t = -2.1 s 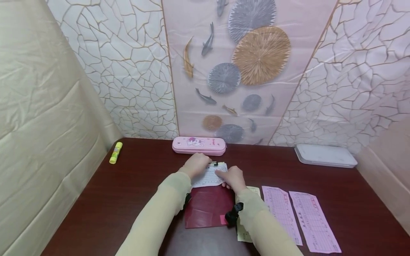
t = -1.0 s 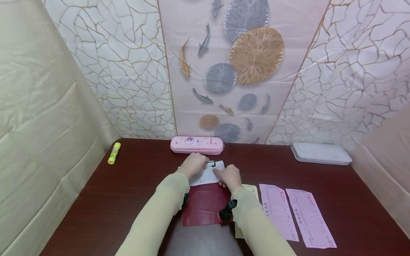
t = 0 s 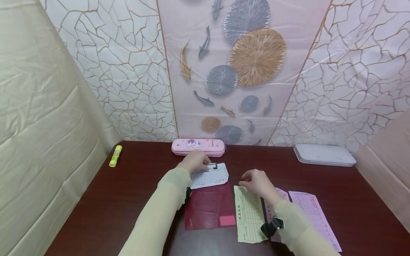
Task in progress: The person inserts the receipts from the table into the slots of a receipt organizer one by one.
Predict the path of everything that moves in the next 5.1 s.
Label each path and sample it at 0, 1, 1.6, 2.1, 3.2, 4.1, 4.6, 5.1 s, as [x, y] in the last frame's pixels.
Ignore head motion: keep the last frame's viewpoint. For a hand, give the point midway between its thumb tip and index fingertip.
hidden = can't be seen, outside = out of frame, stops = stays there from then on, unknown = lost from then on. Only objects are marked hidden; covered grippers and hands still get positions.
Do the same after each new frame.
yellow receipt: [249, 214] [251, 213] [251, 212] [251, 212] [243, 204] [233, 188] [222, 186] [213, 182]
right hand: [244, 181] [249, 192] [248, 190] [248, 191] [259, 189] [253, 182] [242, 182] [234, 180]

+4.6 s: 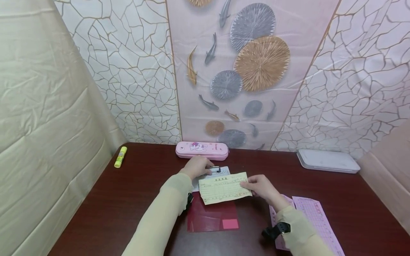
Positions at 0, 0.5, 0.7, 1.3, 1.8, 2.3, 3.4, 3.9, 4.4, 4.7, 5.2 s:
yellow receipt: [225, 188] [216, 184] [215, 184] [213, 185] [209, 184] [209, 185] [209, 184] [208, 184] [206, 189] [206, 189] [207, 184]
right hand: [245, 185] [237, 183] [234, 182] [233, 183] [228, 181] [222, 179] [226, 175] [224, 177] [216, 188] [213, 191] [214, 185]

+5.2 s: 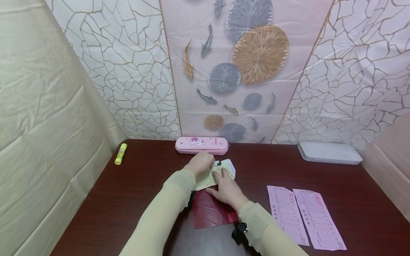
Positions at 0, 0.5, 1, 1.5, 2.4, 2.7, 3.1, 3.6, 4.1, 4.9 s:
yellow receipt: [208, 179] [209, 179] [207, 179] [205, 178] [223, 169] [223, 169] [212, 171] stops
right hand: [214, 181] [213, 181] [209, 181] [206, 180] [211, 180] [211, 178] [226, 176] [269, 183] [283, 192] [285, 190]

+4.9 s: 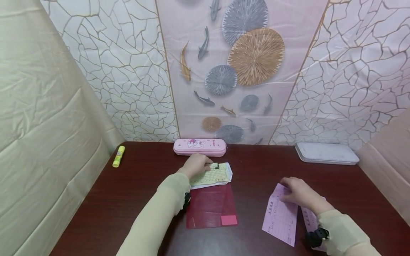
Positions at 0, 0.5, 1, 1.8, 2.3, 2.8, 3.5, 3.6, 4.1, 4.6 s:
pink receipt: [281, 215] [270, 201] [262, 193] [238, 186] [225, 184] [217, 182] [209, 181] stops
right hand: [282, 191] [286, 189] [281, 186] [259, 183] [245, 181] [237, 179] [227, 176] stops

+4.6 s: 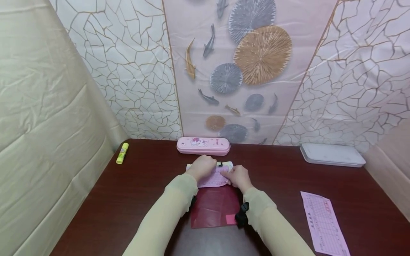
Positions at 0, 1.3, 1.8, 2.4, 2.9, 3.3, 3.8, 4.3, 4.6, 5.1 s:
pink receipt: [325, 223] [325, 223] [325, 223] [325, 223] [327, 229] [327, 228] [323, 228] [318, 229] [304, 225] [292, 208]
right hand: [228, 176] [237, 176] [256, 181] [294, 188] [314, 194] [316, 197] [314, 198] [314, 198] [315, 199] [313, 194]

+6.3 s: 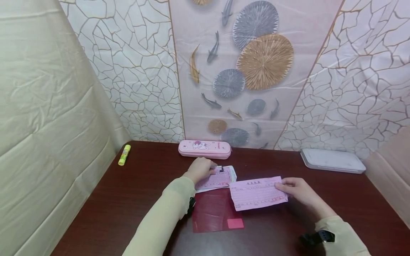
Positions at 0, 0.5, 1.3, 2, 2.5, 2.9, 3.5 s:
pink receipt: [258, 193] [237, 189] [219, 188] [215, 185] [215, 184] [216, 182] [215, 181]
right hand: [278, 186] [258, 183] [240, 182] [236, 180] [232, 180] stops

